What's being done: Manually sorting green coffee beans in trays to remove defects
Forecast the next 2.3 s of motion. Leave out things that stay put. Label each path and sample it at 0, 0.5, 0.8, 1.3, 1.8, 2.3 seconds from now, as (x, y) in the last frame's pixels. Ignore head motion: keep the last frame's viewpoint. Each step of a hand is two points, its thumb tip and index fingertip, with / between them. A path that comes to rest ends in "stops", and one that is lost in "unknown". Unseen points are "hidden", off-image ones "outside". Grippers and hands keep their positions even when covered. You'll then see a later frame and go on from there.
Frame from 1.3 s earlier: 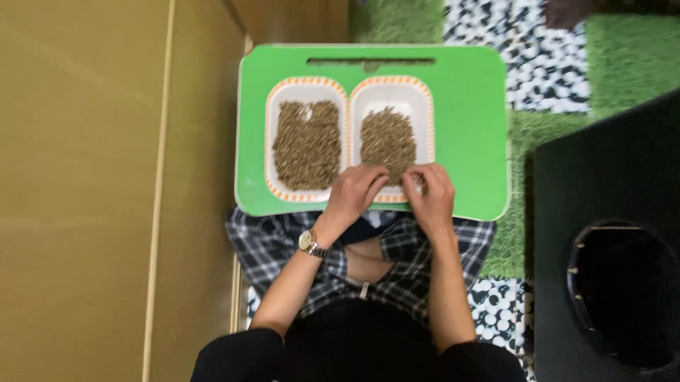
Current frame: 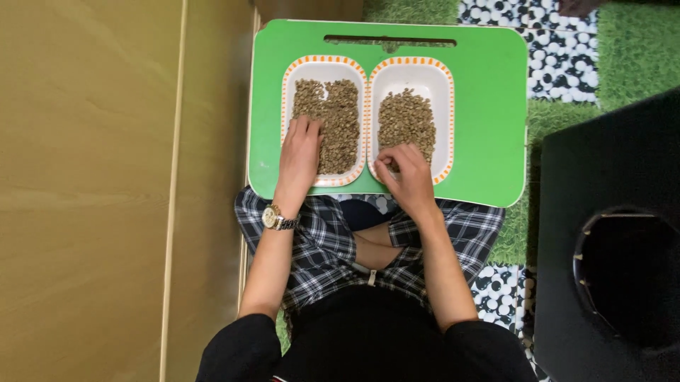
green coffee bean: hidden hidden hidden (350, 140) (392, 142) (404, 147)
left hand: (322, 139)/(322, 128) (328, 133)/(327, 124) (322, 131)/(320, 126) (351, 144)/(352, 139) (392, 147)/(397, 143) (405, 154)/(412, 144)
right hand: (376, 161)/(379, 159) (388, 155)/(390, 154) (393, 154)/(395, 154) (387, 154)/(389, 153) (396, 145)/(398, 143) (402, 151)/(404, 146)

